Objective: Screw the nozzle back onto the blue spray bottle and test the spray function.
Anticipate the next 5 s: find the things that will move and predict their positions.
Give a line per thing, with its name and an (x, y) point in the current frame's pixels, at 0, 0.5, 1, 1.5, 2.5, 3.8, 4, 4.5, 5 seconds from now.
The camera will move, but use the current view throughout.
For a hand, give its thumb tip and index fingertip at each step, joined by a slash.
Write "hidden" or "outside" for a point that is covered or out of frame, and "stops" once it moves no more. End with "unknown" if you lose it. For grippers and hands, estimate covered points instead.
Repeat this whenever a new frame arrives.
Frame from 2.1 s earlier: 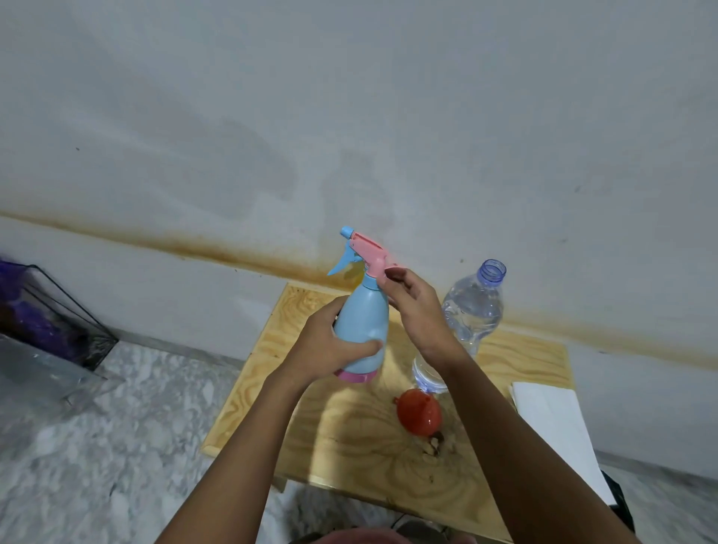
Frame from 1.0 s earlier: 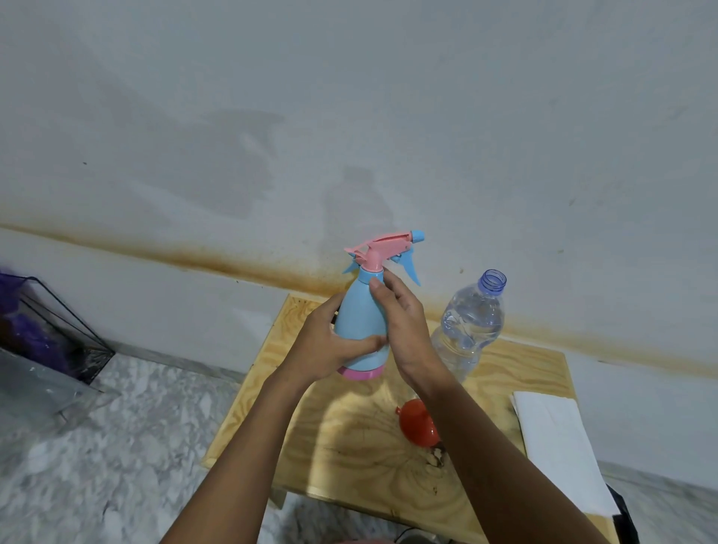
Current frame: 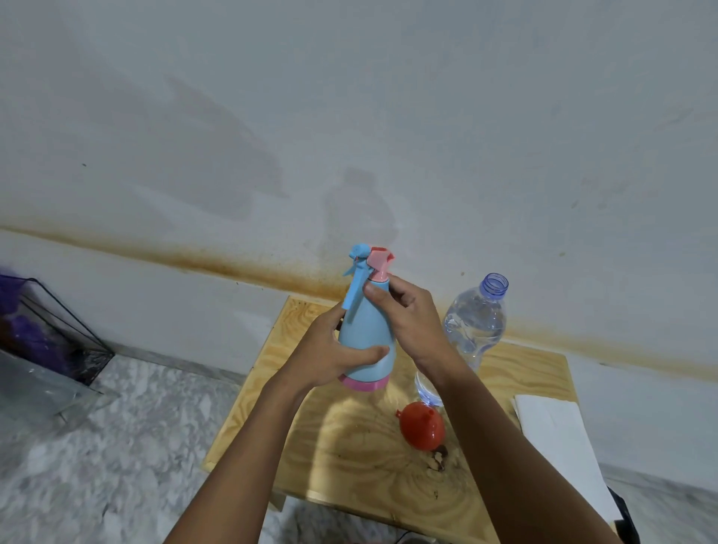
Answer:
blue spray bottle: (366, 334) (369, 336) (372, 339) (370, 338) (389, 401) (380, 401) (382, 404) (379, 397) (368, 384)
pink and blue spray nozzle: (374, 260) (366, 258) (373, 262) (369, 263) (361, 332) (343, 341) (341, 345) (343, 339) (370, 321)
left hand: (386, 347)/(375, 310) (388, 344)/(378, 307) (389, 349)/(381, 313) (394, 345)/(376, 308) (327, 384)/(300, 364) (326, 393)/(297, 365) stops
right hand: (367, 284)/(361, 285) (368, 280)/(361, 286) (371, 280)/(371, 299) (367, 285)/(369, 299) (346, 337)/(342, 343) (329, 343)/(328, 348) (328, 347)/(328, 357) (329, 340)/(328, 344) (356, 315)/(349, 328)

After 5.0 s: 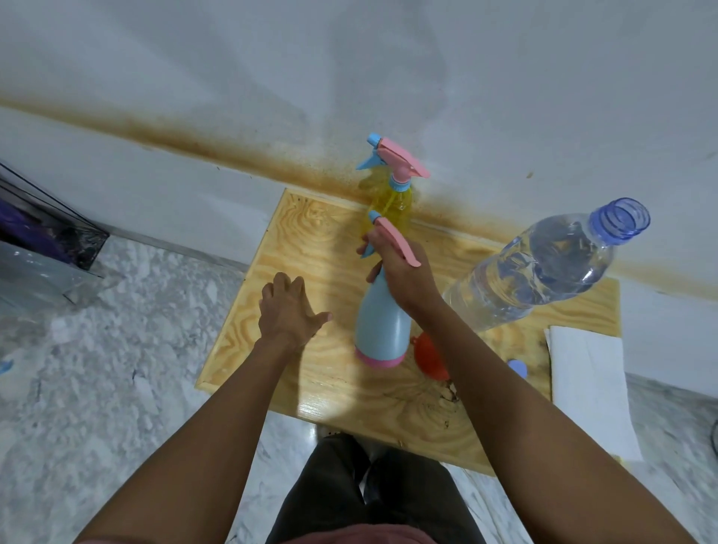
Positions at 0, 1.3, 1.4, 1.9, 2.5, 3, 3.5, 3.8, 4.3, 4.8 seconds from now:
pink and blue spray nozzle: (393, 240) (349, 253) stops
right hand: (373, 232)/(363, 248) (333, 256)/(344, 273) (333, 256)/(342, 271) (333, 258)/(343, 276) (333, 259)/(342, 275) (333, 256)/(340, 274) (328, 257)/(332, 272) (332, 256)/(338, 273) stops

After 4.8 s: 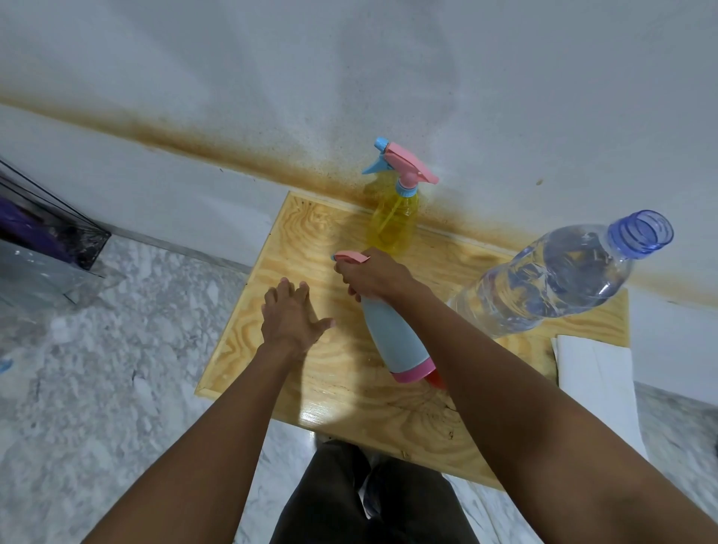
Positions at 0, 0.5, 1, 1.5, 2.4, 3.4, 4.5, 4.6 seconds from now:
blue spray bottle: (396, 335) (390, 334) (402, 355) (400, 358) (395, 320) (394, 323) (389, 342) (379, 344)
pink and blue spray nozzle: (351, 259) (360, 259) (362, 271) (363, 272) (349, 249) (347, 253) (352, 253) (362, 245)
right hand: (336, 260)/(343, 281) (336, 256)/(334, 269) (343, 270)/(348, 292) (342, 275)/(346, 295) (336, 255)/(341, 271) (333, 261)/(340, 279) (333, 257)/(323, 257) (347, 246)/(331, 252)

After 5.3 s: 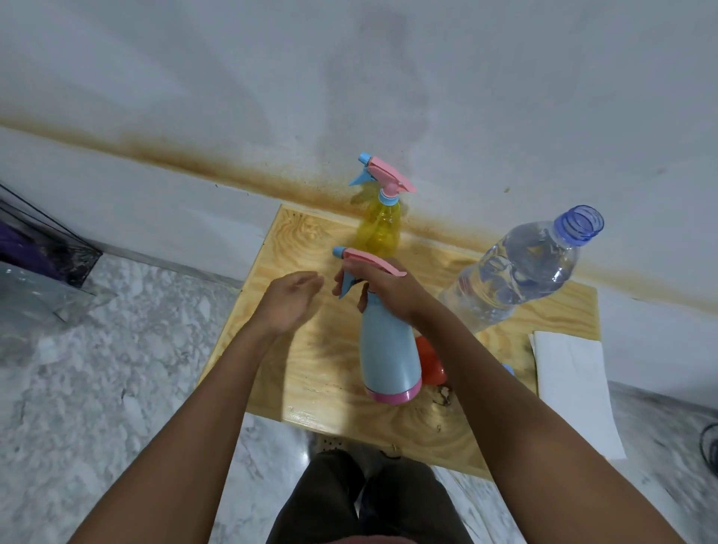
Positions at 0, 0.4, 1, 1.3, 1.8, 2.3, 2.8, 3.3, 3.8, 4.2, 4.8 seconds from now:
blue spray bottle: (388, 349) (393, 366) (408, 353) (402, 342) (395, 333) (395, 331) (392, 331) (390, 333) stops
pink and blue spray nozzle: (368, 264) (372, 277) (367, 275) (355, 267) (348, 261) (344, 260) (341, 261) (338, 262) stops
left hand: (322, 277)/(319, 276) (339, 268)/(352, 258) (325, 296)/(304, 295) (326, 331)/(294, 296) stops
right hand: (343, 262)/(335, 278) (348, 269)/(335, 271) (345, 274)/(345, 285) (336, 267)/(343, 287) (333, 266)/(341, 283) (332, 264)/(340, 281) (331, 267)/(340, 286) (327, 269)/(336, 283) stops

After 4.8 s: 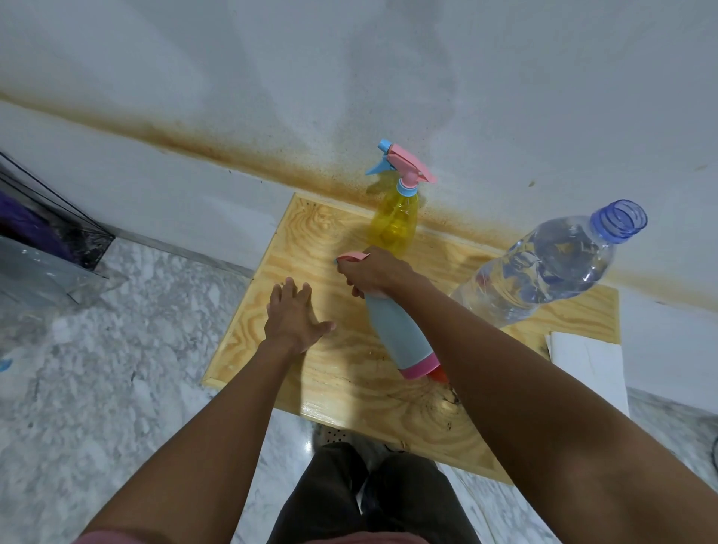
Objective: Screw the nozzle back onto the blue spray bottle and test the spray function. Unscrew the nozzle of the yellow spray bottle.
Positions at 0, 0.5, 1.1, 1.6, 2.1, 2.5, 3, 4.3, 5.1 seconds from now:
blue spray bottle: (401, 333) (399, 335) (397, 320) (331, 258) (336, 203) stops
pink and blue spray nozzle: (353, 258) (354, 259) (385, 249) (305, 194) (335, 148) (326, 154) stops
yellow spray bottle: (395, 222) (395, 222) (395, 222) (395, 222) (391, 218) (389, 221) (376, 260) (411, 331) (401, 311)
pink and blue spray nozzle: (405, 165) (405, 165) (405, 165) (405, 165) (408, 173) (420, 172) (400, 186) (454, 216) (446, 175)
left hand: (335, 322)/(304, 282) (335, 322)/(304, 283) (373, 353)/(364, 300) (352, 258)/(331, 229) (351, 204)/(341, 166) (349, 214)/(326, 181) (402, 290)/(370, 233) (445, 334)/(432, 284) (432, 326)/(405, 274)
right hand: (339, 262)/(349, 276) (340, 262)/(350, 275) (360, 249)/(366, 259) (392, 204)/(397, 201) (395, 186)/(409, 185) (406, 189)/(412, 190) (383, 215)/(391, 208) (422, 251)/(425, 242) (441, 224)/(443, 210)

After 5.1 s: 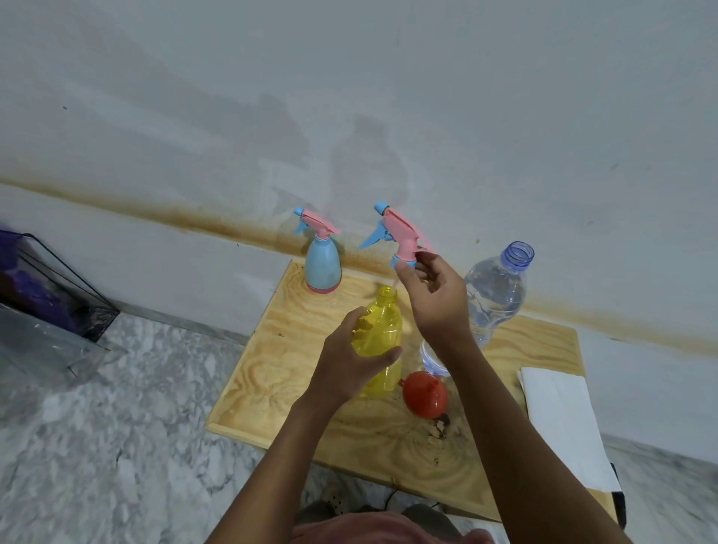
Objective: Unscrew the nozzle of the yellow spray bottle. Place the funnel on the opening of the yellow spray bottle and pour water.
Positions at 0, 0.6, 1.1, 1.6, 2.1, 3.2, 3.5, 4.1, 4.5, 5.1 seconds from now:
yellow spray bottle: (378, 340) (364, 352) (362, 351) (359, 348) (360, 351) (370, 351) stops
pink and blue spray nozzle: (399, 232) (456, 203) (409, 273) (390, 320) (387, 322) stops
large clear plastic water bottle: (488, 302) (488, 302) (488, 302) (488, 302) (488, 302) (478, 309) (478, 310) (496, 308) (471, 355) (488, 362)
left hand: (402, 348)/(380, 310) (385, 368)/(359, 334) (387, 372)/(352, 329) (377, 364)/(361, 331) (377, 366)/(359, 331) (382, 362)/(363, 331) (382, 362)/(363, 331) (383, 361)/(367, 329) (382, 362)/(362, 329) (415, 392)/(403, 378)
right hand: (399, 266)/(400, 256) (451, 235)/(452, 222) (416, 288)/(414, 284) (391, 336)/(387, 335) (394, 339)/(399, 330) (465, 297)/(499, 270) (471, 293)/(500, 268) (485, 286)/(506, 241) (455, 320)/(461, 273) (477, 330)/(493, 286)

